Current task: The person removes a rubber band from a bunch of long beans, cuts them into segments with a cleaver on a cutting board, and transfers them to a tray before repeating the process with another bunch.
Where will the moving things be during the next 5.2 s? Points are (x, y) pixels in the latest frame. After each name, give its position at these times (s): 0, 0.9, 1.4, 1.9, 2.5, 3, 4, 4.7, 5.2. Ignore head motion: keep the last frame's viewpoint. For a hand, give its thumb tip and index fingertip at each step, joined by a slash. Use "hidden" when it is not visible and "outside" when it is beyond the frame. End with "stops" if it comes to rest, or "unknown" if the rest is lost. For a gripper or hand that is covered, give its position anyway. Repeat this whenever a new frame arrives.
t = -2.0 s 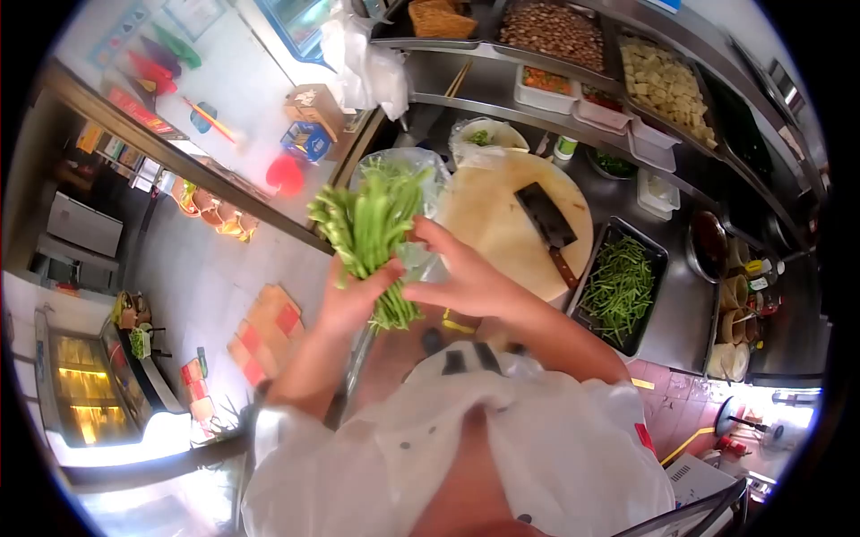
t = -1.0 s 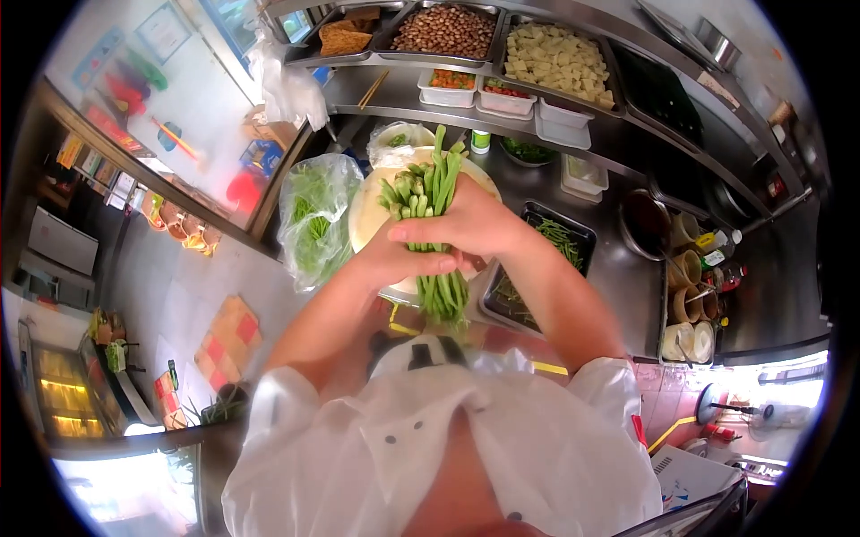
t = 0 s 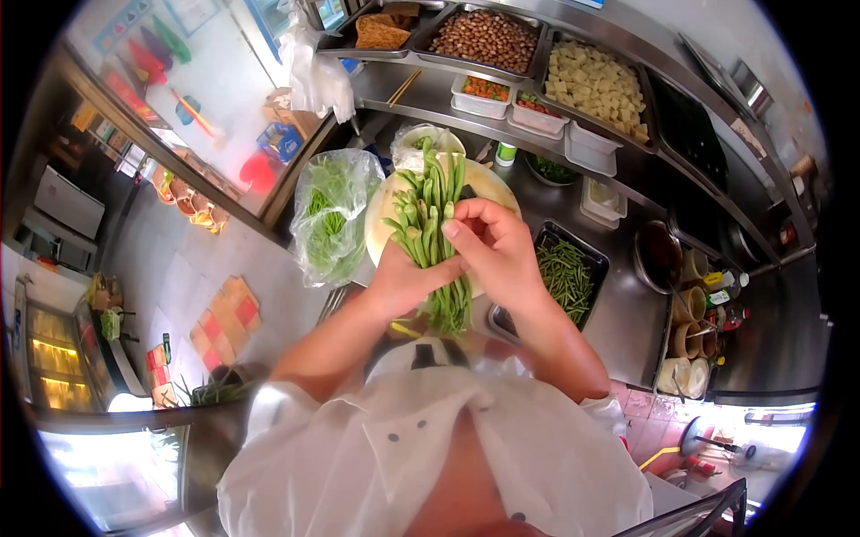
bunch of long green beans: (433, 242) (421, 231) (416, 241) (406, 255) (404, 275) (407, 281) (404, 286) (343, 258) (287, 236)
left hand: (463, 257)/(458, 225) (448, 247)/(439, 236) (438, 262)/(434, 250) (431, 276)/(432, 271) (430, 289)/(429, 267) (428, 303)/(427, 276) (431, 306)/(429, 283) (366, 277)/(357, 257) (308, 251)/(308, 236)
right hand: (446, 229)/(447, 220) (419, 254)/(431, 233) (413, 269)/(420, 250) (410, 279)/(415, 264) (410, 294)/(413, 277) (412, 292)/(417, 275) (416, 295)/(421, 281) (351, 271)/(355, 259) (293, 231)/(296, 226)

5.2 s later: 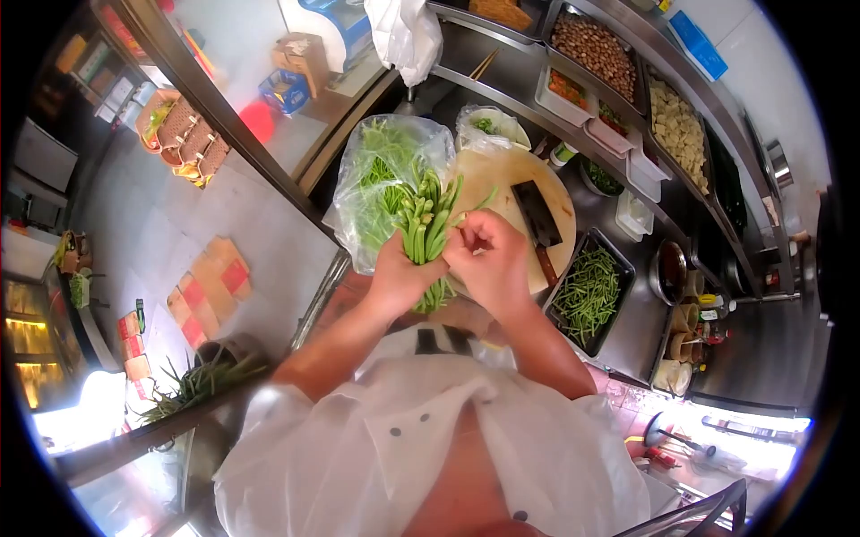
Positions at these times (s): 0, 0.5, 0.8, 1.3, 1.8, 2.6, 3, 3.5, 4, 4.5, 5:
bunch of long green beans: (425, 235) (371, 213) (362, 228) (390, 258) (414, 250) (404, 251) (378, 298) (461, 380) (582, 441) (605, 453) (601, 436)
left hand: (447, 256)/(440, 235) (393, 242)/(390, 221) (380, 262)/(373, 240) (397, 285)/(388, 264) (426, 268)/(415, 247) (418, 298)/(427, 256) (400, 320)/(406, 282) (467, 405)/(492, 349) (581, 465)/(596, 419) (597, 478)/(614, 441) (598, 448)/(605, 415)
right hand: (451, 235)/(456, 230) (383, 228)/(387, 209) (377, 248)/(386, 241) (442, 248)/(446, 243) (477, 127)/(482, 140) (387, 251)/(397, 220) (390, 316)/(397, 258) (544, 357)/(526, 329) (627, 437)/(618, 433) (624, 431)/(616, 436) (622, 437)/(621, 430)

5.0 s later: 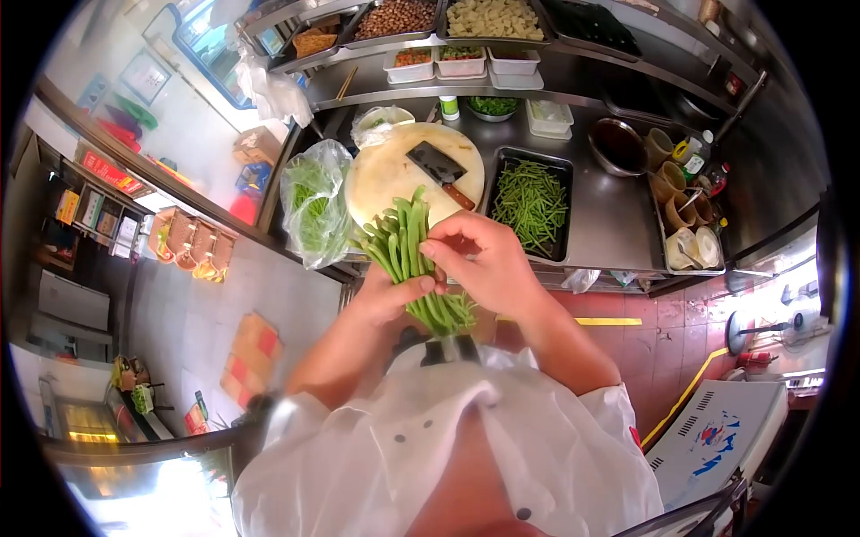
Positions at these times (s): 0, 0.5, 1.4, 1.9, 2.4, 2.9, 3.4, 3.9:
bunch of long green beans: (413, 262) (415, 261) (409, 279) (397, 288) (405, 291) (417, 296) (420, 287) (413, 273)
left hand: (430, 283)/(438, 250) (427, 275)/(436, 248) (426, 293)/(428, 265) (414, 299)/(420, 272) (427, 319)/(432, 283) (434, 319)/(438, 294) (435, 315)/(437, 285) (432, 290)/(432, 259)
right hand: (430, 250)/(432, 245) (435, 246)/(443, 242) (418, 274)/(421, 269) (422, 283)/(420, 272) (421, 257)/(414, 235) (427, 252)/(419, 242) (433, 252)/(418, 242) (435, 222)/(424, 196)

